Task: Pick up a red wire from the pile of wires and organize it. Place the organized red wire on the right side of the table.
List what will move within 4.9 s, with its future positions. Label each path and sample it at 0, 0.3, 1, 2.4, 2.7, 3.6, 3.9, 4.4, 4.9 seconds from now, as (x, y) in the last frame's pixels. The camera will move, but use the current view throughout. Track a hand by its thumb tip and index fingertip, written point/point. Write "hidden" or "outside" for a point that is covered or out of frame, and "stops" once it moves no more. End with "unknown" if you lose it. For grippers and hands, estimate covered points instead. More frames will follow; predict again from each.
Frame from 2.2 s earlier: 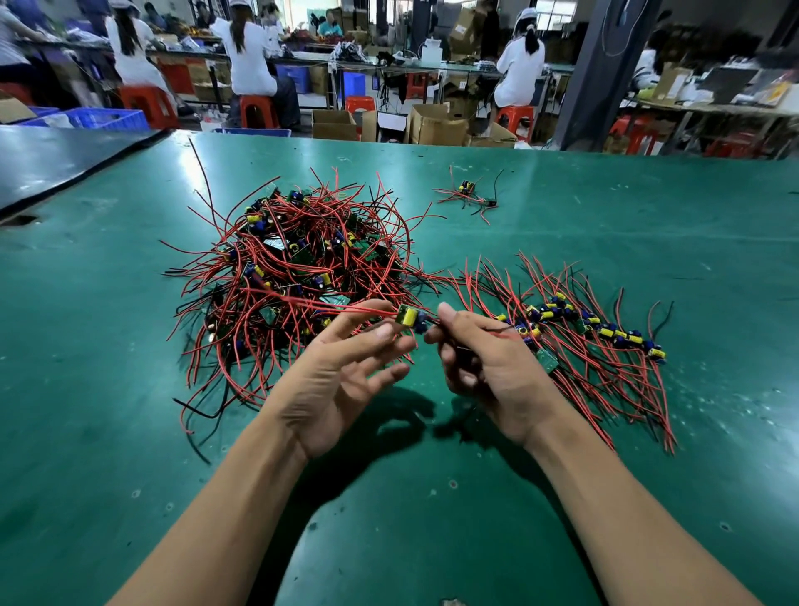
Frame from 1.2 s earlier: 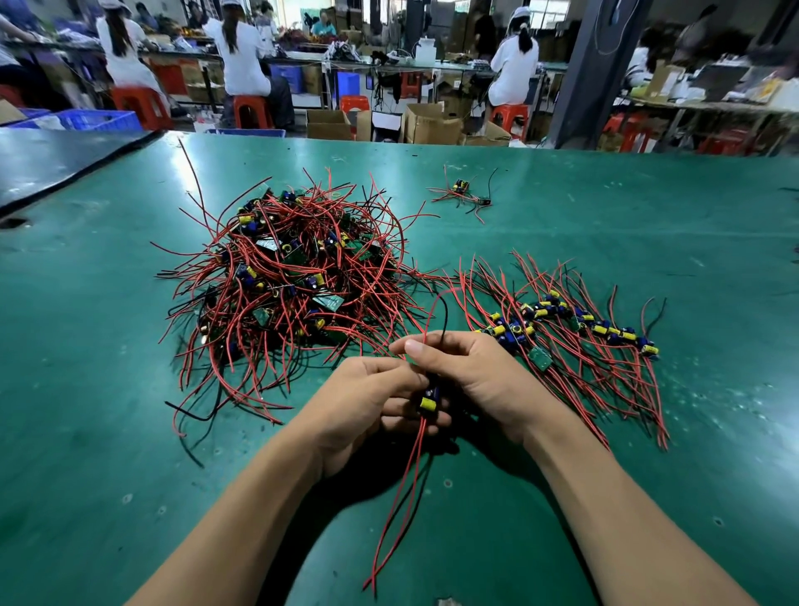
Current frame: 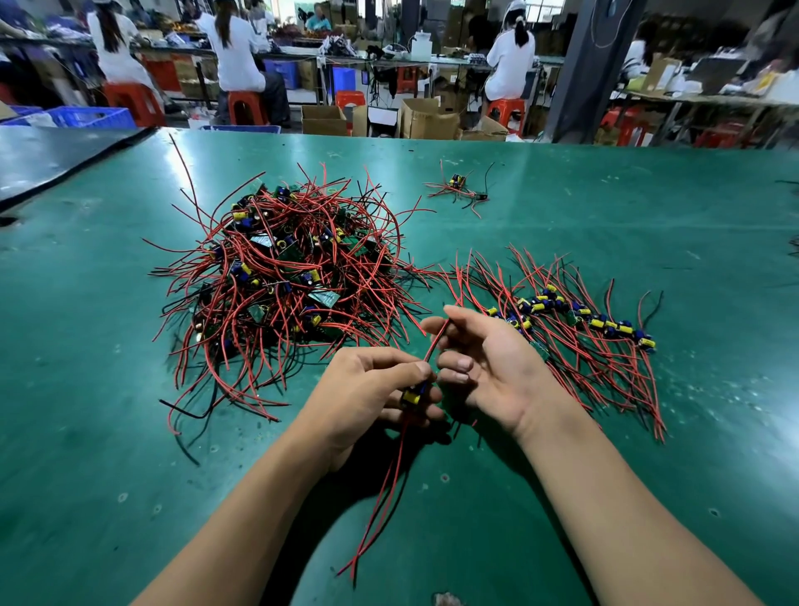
small circuit board with red wires: (415, 395) (404, 393) (405, 400) (395, 401) (395, 402) (393, 363) (416, 341) (478, 336) hidden
left hand: (426, 374)/(434, 380) (423, 355)/(434, 369) (423, 365)/(427, 377) (421, 368)/(428, 379) (424, 370)/(429, 381) (362, 301)/(407, 321) (363, 299)/(410, 309) (353, 335)/(338, 321) (395, 347)/(400, 350)
right hand: (439, 309)/(423, 328) (421, 320)/(402, 338) (464, 299)/(452, 311) (454, 299)/(449, 318) (466, 292)/(464, 320) (414, 318)/(432, 336) (402, 346)/(412, 335) (430, 328)/(431, 321) (442, 346)/(447, 348)

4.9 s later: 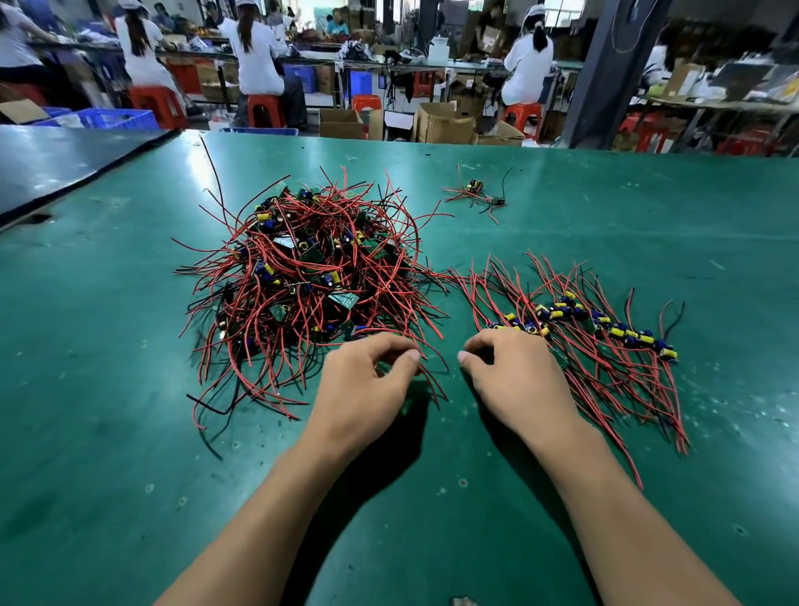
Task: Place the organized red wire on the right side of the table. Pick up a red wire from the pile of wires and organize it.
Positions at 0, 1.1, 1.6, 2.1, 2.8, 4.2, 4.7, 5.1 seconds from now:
small circuit board with red wires: (360, 332) (463, 326) (450, 366) (428, 348) (427, 347) (436, 377) (429, 389) (421, 391)
left hand: (414, 350)/(419, 354) (402, 369)/(416, 365) (443, 356)/(448, 350) (428, 355)/(429, 354) (432, 357)/(435, 349) (429, 363)/(443, 368) (437, 371)/(444, 381) (430, 363)/(441, 371)
right hand: (460, 351)/(465, 353) (467, 293)/(435, 315) (432, 314)/(403, 336) (431, 359)/(412, 333) (419, 349)/(412, 331) (423, 339)/(423, 345) (438, 338)/(425, 350) (439, 330)/(423, 344)

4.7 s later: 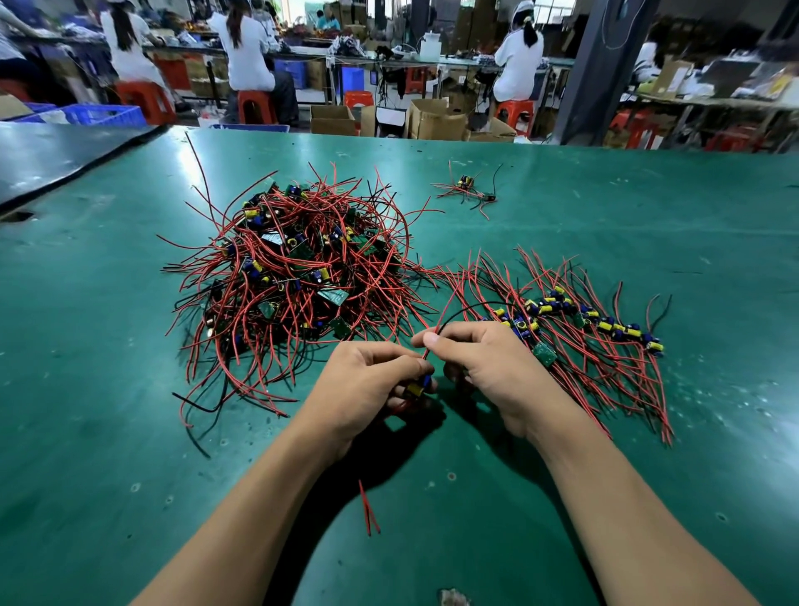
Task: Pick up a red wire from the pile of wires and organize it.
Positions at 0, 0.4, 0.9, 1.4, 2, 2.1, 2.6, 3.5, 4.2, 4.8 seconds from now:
small circuit board with red wires: (418, 385) (410, 386) (407, 392) (415, 402) (396, 389) (392, 389) (387, 386) (397, 396) (395, 390) (400, 403)
left hand: (426, 366)/(433, 376) (419, 359)/(430, 366) (422, 361)/(427, 372) (433, 371)/(435, 383) (416, 357)/(424, 369) (416, 359)/(423, 371) (416, 357)/(422, 368) (419, 363)/(425, 375) (413, 358)/(421, 366) (424, 377)/(426, 392)
right hand: (427, 334)/(414, 346) (428, 325)/(412, 340) (426, 328)/(414, 338) (476, 301)/(475, 324) (418, 332)/(407, 334) (419, 338)/(407, 330) (440, 309)/(460, 315) (476, 302)/(472, 304) (406, 334)/(395, 344) (463, 306)/(450, 316)

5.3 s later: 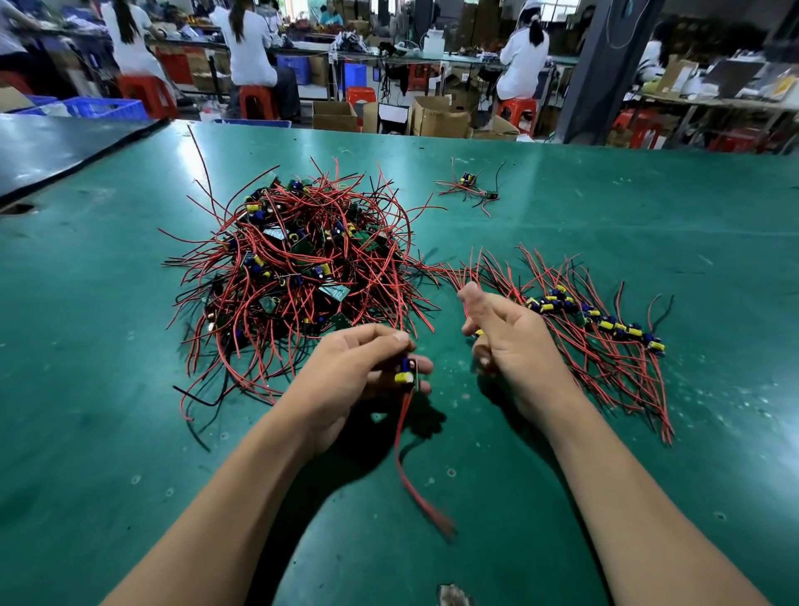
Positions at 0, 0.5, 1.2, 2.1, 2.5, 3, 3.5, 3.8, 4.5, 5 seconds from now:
small circuit board with red wires: (404, 374) (394, 304) (431, 358) (409, 373) (426, 396) (409, 380) (420, 388) (414, 378) (419, 391) (423, 405)
left hand: (408, 337)/(414, 349) (367, 295)/(367, 301) (423, 347)/(415, 344) (423, 354)/(432, 369) (445, 364)/(452, 381) (430, 348)/(439, 363) (439, 361)/(446, 379) (431, 349)/(443, 364) (434, 364)/(441, 387) (442, 380)/(444, 404)
right hand: (467, 284)/(454, 316) (404, 312)/(403, 339) (415, 321)/(419, 346) (423, 325)/(409, 343) (467, 289)/(445, 302) (412, 333)/(391, 335) (468, 287)/(455, 300) (441, 300)/(418, 324) (446, 309)/(431, 321) (469, 294)/(470, 301)

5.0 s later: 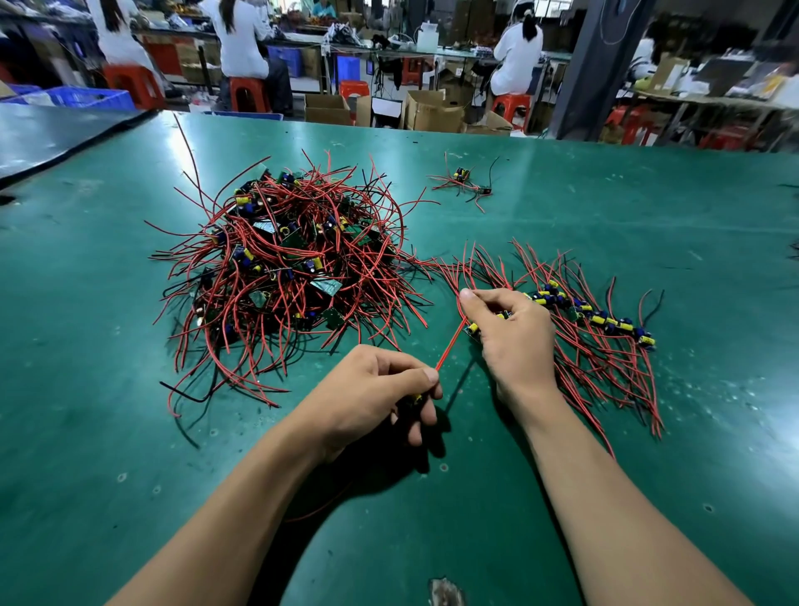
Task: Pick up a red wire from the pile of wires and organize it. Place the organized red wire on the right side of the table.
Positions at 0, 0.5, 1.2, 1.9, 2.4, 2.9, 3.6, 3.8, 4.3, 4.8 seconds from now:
small circuit board with red wires: (416, 400) (412, 377) (455, 323) hidden hidden hidden hidden hidden hidden hidden
small circuit board with red wires: hidden hidden hidden hidden hidden hidden (377, 312) (389, 330) (412, 338) (423, 321)
left hand: (435, 375)/(437, 398) (383, 302)/(426, 347) (345, 314)/(322, 287) (355, 320)/(335, 272) (347, 320)/(337, 263) (340, 305)/(337, 287) (394, 289)/(397, 305) (370, 298)/(382, 308) (405, 329)/(407, 319) (417, 339)/(409, 317)
right hand: (462, 289)/(463, 296) (451, 279)/(452, 308) (427, 319)/(431, 308) (414, 333)/(418, 342) (432, 334)/(439, 342) (428, 330)/(434, 341) (438, 309)/(434, 309) (431, 290)/(416, 314) (412, 320)/(408, 316) (448, 290)/(451, 304)

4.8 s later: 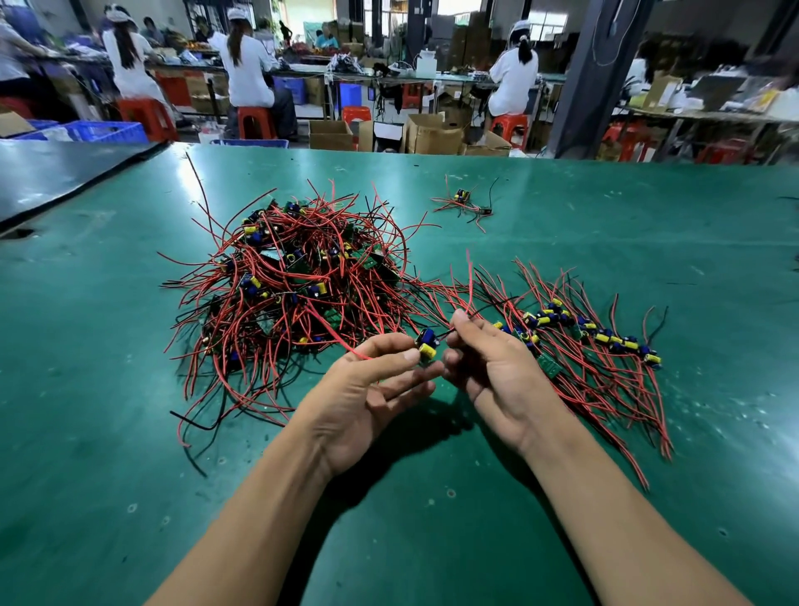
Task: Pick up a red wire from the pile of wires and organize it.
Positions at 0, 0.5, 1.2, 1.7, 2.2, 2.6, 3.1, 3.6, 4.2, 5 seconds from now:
small circuit board with red wires: (427, 346) (422, 384) (423, 403) (435, 420) (417, 409) (424, 430) (421, 428) (401, 397) (414, 409) (431, 402)
left hand: (422, 365)/(413, 343) (429, 354)/(438, 361) (432, 373)/(443, 384) (451, 391)/(460, 405) (426, 376)/(433, 400) (445, 403)/(448, 422) (439, 391)/(443, 412) (418, 358)/(429, 371) (443, 382)/(443, 405) (438, 384)/(444, 384)
right hand: (451, 315)/(454, 329) (428, 331)/(440, 347) (415, 355)/(412, 362) (445, 321)/(453, 354) (419, 349)/(421, 372) (459, 322)/(463, 341) (486, 300)/(478, 314) (415, 341)/(402, 343) (464, 324)/(456, 322) (487, 292)/(464, 321)

